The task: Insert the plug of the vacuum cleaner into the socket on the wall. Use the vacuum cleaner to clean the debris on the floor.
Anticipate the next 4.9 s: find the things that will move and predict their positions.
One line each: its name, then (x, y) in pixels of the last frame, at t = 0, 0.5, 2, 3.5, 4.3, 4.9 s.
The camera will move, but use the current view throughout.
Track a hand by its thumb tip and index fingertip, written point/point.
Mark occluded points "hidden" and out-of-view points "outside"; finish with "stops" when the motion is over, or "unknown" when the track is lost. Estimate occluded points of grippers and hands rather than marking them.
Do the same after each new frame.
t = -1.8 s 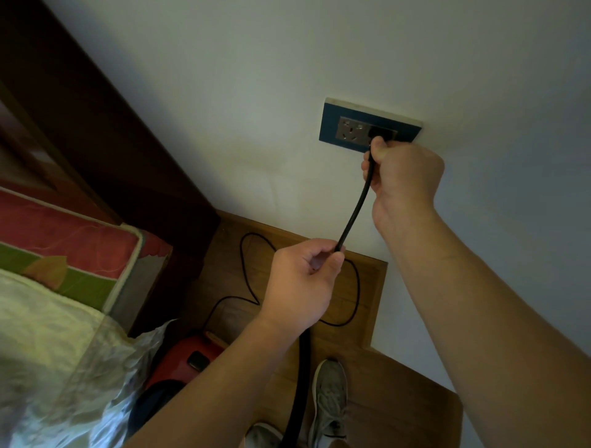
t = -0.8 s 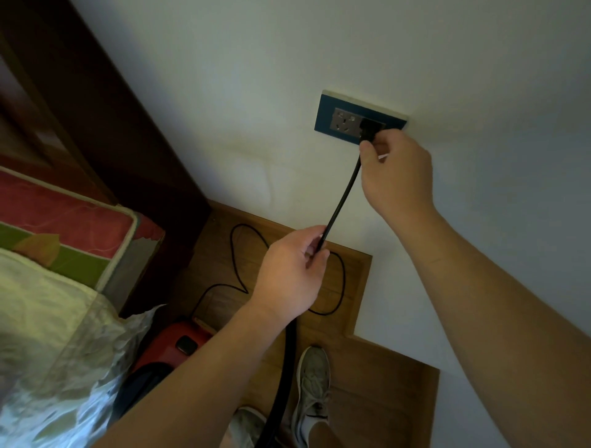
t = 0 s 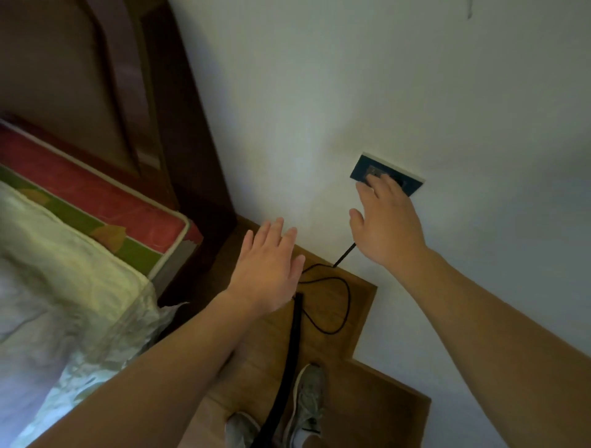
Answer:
black ribbed vacuum hose: (285, 388) (285, 388) (285, 388) outside outside outside
left hand: (302, 251)/(294, 221) (210, 272)/(195, 247) outside outside outside outside
right hand: (354, 209)/(361, 183) (257, 218)/(255, 195) outside outside outside outside

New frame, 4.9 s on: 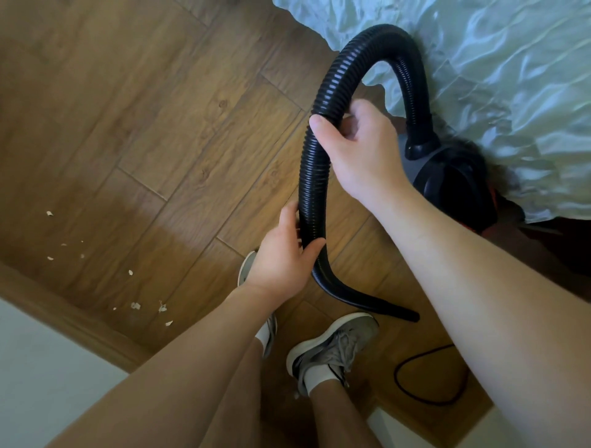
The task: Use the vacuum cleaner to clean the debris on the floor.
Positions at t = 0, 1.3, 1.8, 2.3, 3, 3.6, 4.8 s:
black ribbed vacuum hose: (313, 203) (248, 94) (232, 110) (200, 155) (152, 158) (177, 154) (204, 213)
left hand: (320, 237)/(302, 194) (267, 151)/(246, 114) (258, 160)/(237, 130) (220, 186)/(190, 158) (158, 198)/(186, 231) (135, 172)/(175, 189) (111, 199)/(60, 214)
right hand: (313, 116)/(323, 124) (258, 21)/(275, 33) (229, 63)/(251, 62) (203, 117)/(224, 108) (176, 98)/(202, 97) (209, 113)/(225, 111) (226, 200)/(238, 190)

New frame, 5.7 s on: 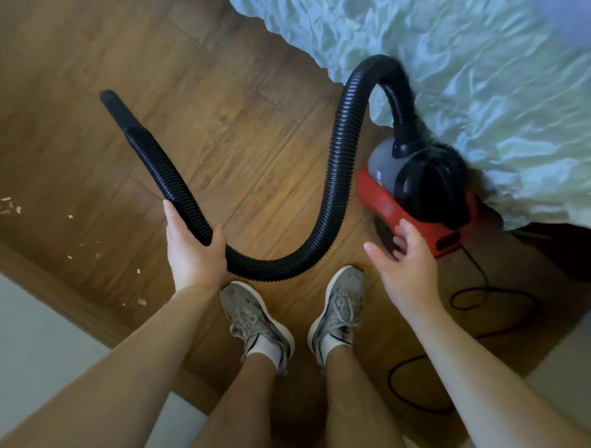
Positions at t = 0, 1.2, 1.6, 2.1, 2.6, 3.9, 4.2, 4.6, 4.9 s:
black ribbed vacuum hose: (309, 254) (371, 288) (376, 289) (374, 283) (371, 286) (322, 306) (290, 306) (248, 306) (206, 297)
left hand: (218, 223)/(161, 196) (320, 242)/(288, 208) (328, 244)/(298, 210) (322, 241)/(293, 207) (313, 242)/(279, 208) (279, 240)/(226, 199) (257, 244)/(196, 207) (226, 263)/(171, 231) (189, 265)/(144, 243)
right hand: (368, 242)/(400, 216) (411, 251)/(444, 237) (412, 251)/(448, 238) (405, 252)/(447, 235) (409, 248)/(446, 232) (301, 167)/(326, 139) (210, 174)/(234, 149) (142, 194)/(153, 196) (105, 214)/(112, 216)

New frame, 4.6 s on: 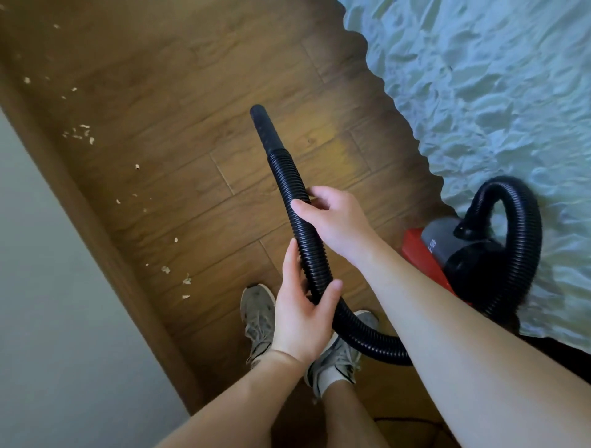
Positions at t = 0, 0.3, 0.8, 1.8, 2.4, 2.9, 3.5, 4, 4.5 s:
black ribbed vacuum hose: (351, 328) (318, 306) (284, 269) (303, 293) (301, 308) (293, 311) (275, 305) (257, 290) (257, 275)
red and black vacuum cleaner body: (462, 268) (462, 268) (462, 268) (443, 247) (436, 247) (420, 242) stops
left hand: (336, 282)/(297, 236) (301, 271)/(267, 236) (263, 240)/(225, 220) (268, 272)/(240, 271) (270, 303)/(245, 301) (261, 305)/(237, 304) (242, 298)/(220, 294) (222, 282)/(201, 284) (225, 266)/(205, 267)
right hand: (294, 200)/(293, 201) (251, 200)/(249, 202) (199, 199)/(199, 192) (221, 268)/(213, 252) (230, 301)/(228, 280) (224, 303)/(221, 287) (208, 290)/(206, 274) (187, 280)/(186, 268) (194, 264)/(194, 250)

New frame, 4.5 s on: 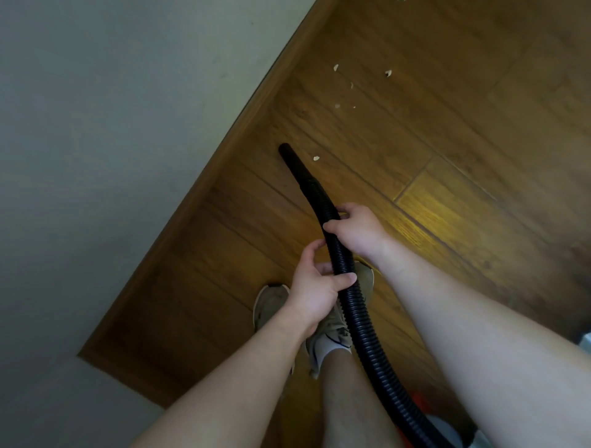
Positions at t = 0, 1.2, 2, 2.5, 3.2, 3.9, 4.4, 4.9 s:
black ribbed vacuum hose: (357, 319) (406, 292) (389, 256) (387, 234) (439, 232) (476, 193) (447, 155) (454, 131)
red and black vacuum cleaner body: (439, 429) (439, 429) (439, 429) (438, 425) (437, 421) (411, 384) (415, 372) (418, 358)
left hand: (355, 279)/(330, 240) (418, 251)/(395, 208) (397, 210)/(377, 170) (393, 181)/(370, 143) (456, 186)/(433, 146) (504, 141)/(482, 98) (464, 109)/(444, 70) (471, 74)/(449, 38)
right hand: (326, 224)/(333, 207) (394, 191)/(396, 182) (378, 152)/(379, 148) (369, 127)/(368, 127) (434, 127)/(431, 128) (481, 80)/(480, 83) (440, 59)/(437, 62) (445, 26)/(439, 35)

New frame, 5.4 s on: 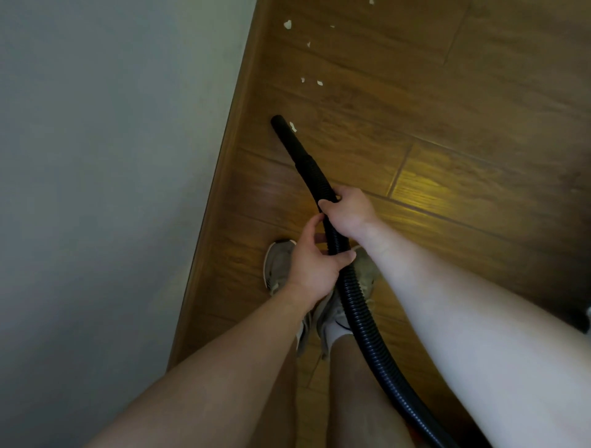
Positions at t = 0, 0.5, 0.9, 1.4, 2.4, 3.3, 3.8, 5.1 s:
black ribbed vacuum hose: (354, 303) (398, 306) (408, 285) (383, 259) (377, 195) (441, 185) (426, 164) (435, 57)
left hand: (353, 252)/(328, 214) (406, 257)/(380, 214) (421, 234)/(393, 190) (387, 210)/(359, 168) (376, 140)/(347, 111) (454, 129)/(418, 108) (436, 116)/(405, 90) outside
right hand: (321, 198)/(323, 196) (372, 197)/(371, 196) (383, 175)/(381, 177) (353, 150)/(353, 150) (336, 91)/(336, 101) (415, 82)/(410, 95) (403, 59)/(398, 68) outside

